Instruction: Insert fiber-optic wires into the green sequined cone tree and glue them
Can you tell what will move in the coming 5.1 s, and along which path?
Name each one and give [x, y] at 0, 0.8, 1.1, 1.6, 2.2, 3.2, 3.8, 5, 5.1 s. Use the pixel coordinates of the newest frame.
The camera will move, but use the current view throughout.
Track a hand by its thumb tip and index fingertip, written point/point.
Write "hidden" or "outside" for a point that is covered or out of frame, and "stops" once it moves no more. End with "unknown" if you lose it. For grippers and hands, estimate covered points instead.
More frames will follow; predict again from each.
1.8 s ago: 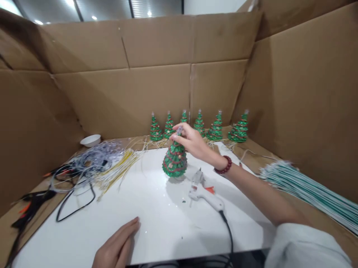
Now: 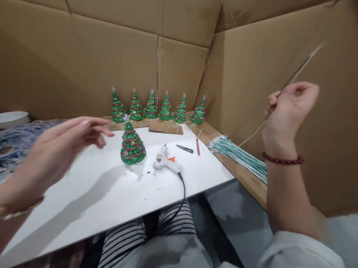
green sequined cone tree: [132, 145] [132, 145] [132, 145] [132, 145] [131, 146] [127, 145] [113, 153] [116, 158] [116, 158]
thin fiber-optic wire: [282, 92] [177, 131] [146, 142] [123, 131] [135, 127] hidden hidden hidden hidden
left hand: [91, 124]/[108, 124] [154, 164]/[152, 176] [133, 148]/[125, 162] [111, 120]/[114, 126] [139, 140]/[130, 131] [136, 148]/[134, 131] [124, 154]/[129, 141] [103, 162]/[106, 166] [106, 162]/[110, 166]
right hand: [285, 86]/[289, 92] [156, 168]/[152, 165] [165, 139]/[161, 142] [136, 125]/[134, 127] [141, 124]/[143, 127] [138, 131]/[143, 134] [138, 136]/[139, 140] [147, 151]/[143, 154] [146, 151]/[143, 153]

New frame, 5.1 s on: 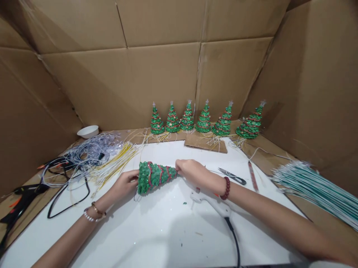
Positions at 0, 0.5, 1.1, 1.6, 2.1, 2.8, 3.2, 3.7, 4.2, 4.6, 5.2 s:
thin fiber-optic wire: hidden hidden hidden hidden hidden [214, 170] [210, 165] [205, 159] [208, 159] [190, 164] [162, 170]
left hand: [145, 179]/[148, 182] [152, 182]/[154, 187] [156, 177]/[162, 177] [154, 182]/[158, 179] [151, 179]/[156, 172] [154, 184]/[156, 182] [156, 182]/[159, 173] [154, 185]/[160, 173] [154, 183]/[160, 178] [137, 182]/[140, 186] [134, 173]/[137, 168]
right hand: [183, 171]/[180, 173] [183, 171]/[180, 171] [189, 171]/[187, 175] [184, 171]/[187, 171] [183, 175]/[187, 178] [177, 171]/[182, 171] [183, 162]/[181, 167] [181, 169]/[177, 169] [183, 167]/[182, 172] [185, 169]/[184, 176] [181, 173]/[182, 174]

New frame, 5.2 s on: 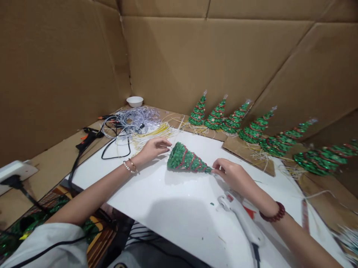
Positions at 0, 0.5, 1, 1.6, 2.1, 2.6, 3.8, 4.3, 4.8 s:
thin fiber-optic wire: [196, 159] [174, 155] [175, 155] [180, 150] [173, 144] [160, 158] [163, 145] stops
left hand: [170, 150]/[172, 147] [168, 156]/[172, 157] [172, 159]/[174, 160] [175, 152]/[176, 154] [176, 150]/[177, 153] [171, 150]/[168, 152] [173, 155]/[174, 156] [171, 153]/[172, 154] [174, 158]/[174, 159]
right hand: [215, 170]/[214, 171] [218, 170]/[217, 171] [216, 169]/[216, 171] [218, 168]/[215, 171] [220, 166]/[216, 171] [221, 166]/[219, 169] [212, 166]/[212, 163] [219, 167]/[216, 166] [216, 165]/[215, 171]

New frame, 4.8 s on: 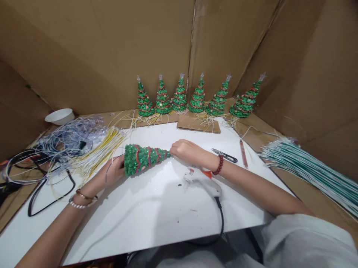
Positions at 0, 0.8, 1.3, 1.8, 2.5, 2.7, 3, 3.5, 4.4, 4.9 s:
white hot glue gun: [202, 180] [202, 180] [202, 180] [202, 180] [195, 164] [192, 171] [191, 168] [190, 167] [189, 166] [198, 164]
thin fiber-optic wire: [110, 164] [113, 165] [117, 165] [112, 166] [115, 167] [117, 167] [117, 166] [116, 168] [117, 166] [117, 164]
left hand: [133, 167]/[134, 167] [135, 168]/[129, 175] [134, 170]/[127, 179] [133, 169]/[129, 178] [134, 170]/[130, 178] [134, 168]/[130, 178] [134, 169]/[131, 178] [135, 168]/[131, 178] [136, 167]/[132, 177] [136, 168]/[128, 176]
right hand: [173, 152]/[175, 158] [170, 145]/[173, 150] [170, 144]/[170, 147] [176, 146]/[185, 150] [198, 167]/[193, 168] [196, 170]/[193, 173] [195, 167]/[194, 172] [194, 166]/[194, 172] [197, 169]/[196, 171] [205, 174]/[205, 164]

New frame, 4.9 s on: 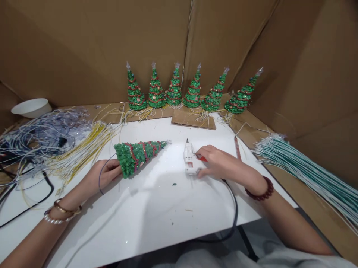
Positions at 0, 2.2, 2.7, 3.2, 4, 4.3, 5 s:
thin fiber-optic wire: [103, 165] hidden [99, 175] [99, 176] [100, 178] [102, 180] [104, 175]
right hand: [200, 172]/[200, 162] [163, 145]/[164, 147] [165, 145]/[163, 147] [163, 149]/[163, 150] [164, 150]/[165, 153] [162, 149]/[163, 152] [165, 151]/[159, 155]

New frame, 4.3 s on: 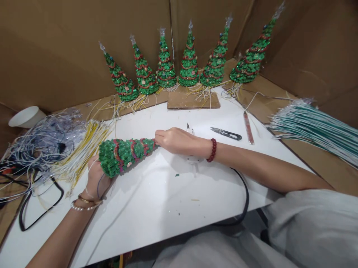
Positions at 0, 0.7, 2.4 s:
left hand: [115, 152]/[117, 151] [118, 164]/[112, 163] [121, 161]/[116, 154]
right hand: [158, 141]/[160, 144] [161, 143]/[156, 148] [158, 149]/[148, 141]

